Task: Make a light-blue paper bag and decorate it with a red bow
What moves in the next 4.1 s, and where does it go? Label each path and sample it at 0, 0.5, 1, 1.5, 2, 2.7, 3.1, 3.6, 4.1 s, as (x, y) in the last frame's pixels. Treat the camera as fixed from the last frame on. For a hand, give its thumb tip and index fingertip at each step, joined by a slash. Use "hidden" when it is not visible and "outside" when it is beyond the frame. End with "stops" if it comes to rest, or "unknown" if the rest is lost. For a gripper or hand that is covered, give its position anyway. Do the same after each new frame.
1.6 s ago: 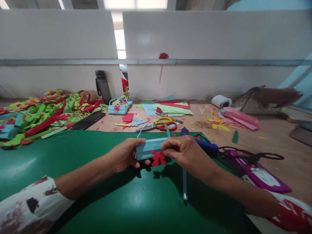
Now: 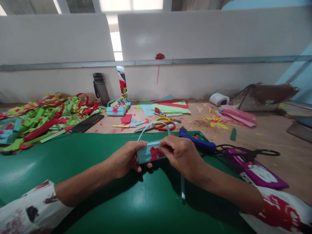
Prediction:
light-blue paper bag: (152, 151) (152, 152) (152, 152) (152, 152) (152, 152) (152, 149) (149, 142) (152, 145) (155, 145)
red paper bow: (156, 153) (156, 153) (157, 153) (156, 153) (156, 153) (155, 151) (150, 143) (152, 146) (155, 147)
left hand: (149, 143)/(154, 149) (150, 144)/(155, 150) (150, 143)/(154, 150) (150, 144)/(155, 150) (150, 143)/(155, 150) (147, 142)/(152, 147) (140, 135)/(146, 139) (144, 137)/(149, 142) (149, 138)/(151, 139)
right hand: (162, 147)/(161, 151) (162, 146)/(162, 152) (162, 146)/(161, 151) (163, 147)/(162, 153) (162, 147)/(162, 152) (162, 144)/(160, 148) (165, 126)/(166, 120) (158, 134)/(159, 130) (161, 134)/(160, 133)

